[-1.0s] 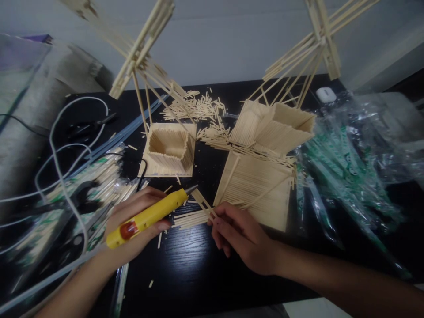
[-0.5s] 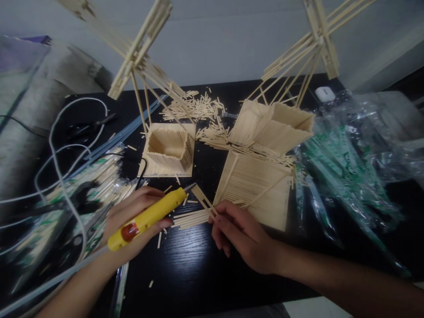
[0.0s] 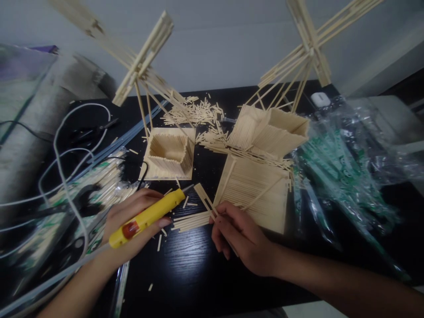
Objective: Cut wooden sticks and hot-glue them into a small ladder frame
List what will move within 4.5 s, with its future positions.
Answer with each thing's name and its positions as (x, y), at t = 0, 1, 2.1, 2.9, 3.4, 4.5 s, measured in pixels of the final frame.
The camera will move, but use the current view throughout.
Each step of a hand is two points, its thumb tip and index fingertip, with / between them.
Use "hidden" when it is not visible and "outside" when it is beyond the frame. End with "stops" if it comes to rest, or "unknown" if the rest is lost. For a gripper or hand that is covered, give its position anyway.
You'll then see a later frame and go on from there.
yellow hot glue gun: (148, 216) (143, 221) (145, 221) (140, 224) (146, 228) (136, 206)
left hand: (169, 215)/(165, 209) (168, 222)/(165, 217) (166, 221)/(164, 214) (165, 229)/(163, 215) (171, 231)/(168, 220) (146, 216)/(166, 215)

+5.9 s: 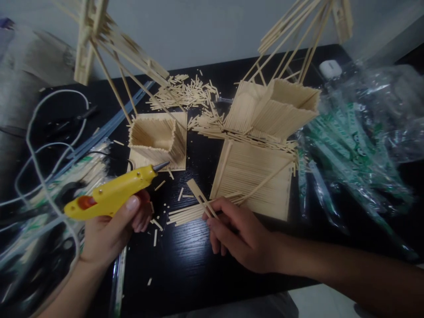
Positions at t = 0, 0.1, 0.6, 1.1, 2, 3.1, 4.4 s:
yellow hot glue gun: (113, 193) (112, 193) (118, 200) (129, 206) (129, 198) (146, 203) (153, 206)
joined pair of wooden chopsticks: (203, 201) (202, 201) (202, 201) (201, 201) (200, 203) (192, 215) (194, 208)
left hand: (140, 195)/(148, 198) (141, 193)/(144, 201) (152, 200)/(145, 211) (155, 204)/(148, 206) (158, 195)/(149, 203) (160, 198)/(158, 197) (169, 205)/(163, 205)
right hand: (208, 221)/(206, 225) (209, 221)/(205, 224) (210, 218)/(207, 226) (210, 218)/(213, 232) (208, 220)/(207, 229) (208, 224)/(205, 241) (209, 218)/(206, 233)

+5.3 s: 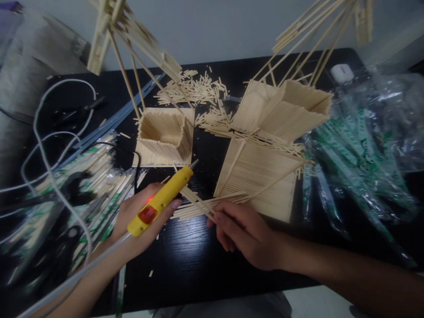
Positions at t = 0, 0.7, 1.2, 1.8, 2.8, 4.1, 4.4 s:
yellow hot glue gun: (160, 200) (161, 200) (162, 200) (154, 198) (159, 198) (133, 183) (144, 191)
left hand: (173, 198)/(171, 196) (175, 198)/(171, 198) (173, 199)/(171, 201) (168, 194)/(164, 193) (177, 199)/(168, 203) (161, 188)/(159, 188) (169, 195)/(162, 194)

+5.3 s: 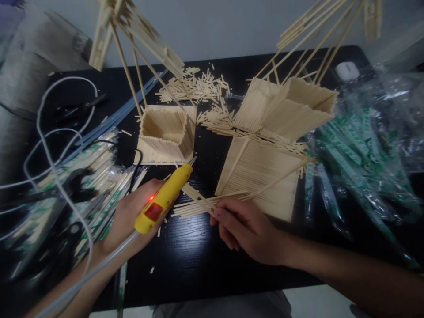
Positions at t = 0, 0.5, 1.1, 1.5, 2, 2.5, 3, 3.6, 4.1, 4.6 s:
yellow hot glue gun: (164, 197) (162, 200) (136, 182) (147, 185) (160, 198) (139, 187) (129, 182) (123, 189) (126, 191) (128, 190)
joined pair of wooden chopsticks: (201, 200) (199, 203) (199, 204) (200, 201) (200, 200) (201, 200) (203, 198) (209, 193) (208, 193) (206, 198)
left hand: (173, 197)/(171, 194) (168, 199)/(167, 198) (163, 189)/(160, 187) (169, 194)/(167, 190) (177, 197)/(170, 200) (164, 190)/(159, 186) (149, 190)/(157, 194) (120, 200)/(148, 202) (128, 198)/(147, 206) (131, 197)/(148, 208)
right hand: (214, 210)/(215, 228) (212, 211)/(213, 230) (212, 213)/(214, 232) (213, 210)/(214, 230) (213, 209)/(214, 228) (213, 210)/(214, 228) (215, 207)/(216, 226) (220, 203)/(220, 221) stops

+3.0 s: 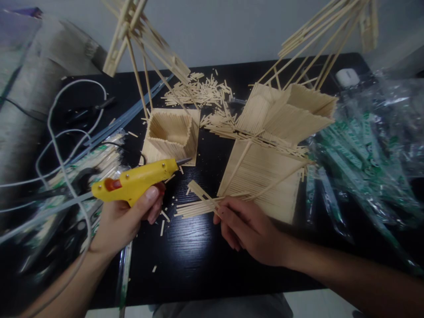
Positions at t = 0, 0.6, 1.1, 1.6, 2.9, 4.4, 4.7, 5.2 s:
yellow hot glue gun: (136, 181) (131, 187) (134, 189) (135, 188) (166, 188) (156, 184) (160, 186) (170, 192)
left hand: (155, 189)/(161, 193) (128, 197)/(154, 201) (135, 196)/(152, 205) (138, 194)/(152, 206) (180, 200)/(180, 190) (173, 195)/(174, 190) (176, 196)/(177, 189) (180, 198)/(179, 197)

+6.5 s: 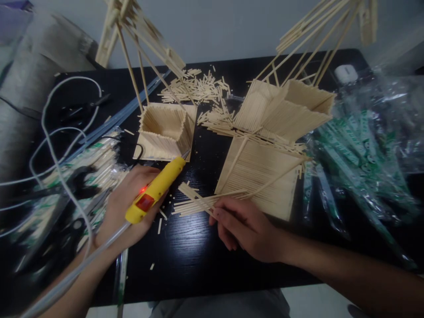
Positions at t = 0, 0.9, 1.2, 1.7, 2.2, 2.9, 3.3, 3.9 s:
yellow hot glue gun: (156, 190) (161, 196) (159, 197) (159, 198) (137, 186) (156, 191) (163, 194) (137, 186)
left hand: (165, 188)/(165, 182) (155, 190)/(160, 182) (156, 188)/(160, 181) (152, 189)/(161, 185) (138, 185)/(140, 173) (146, 185)/(155, 179) (152, 186)/(162, 181) (138, 184)/(142, 172)

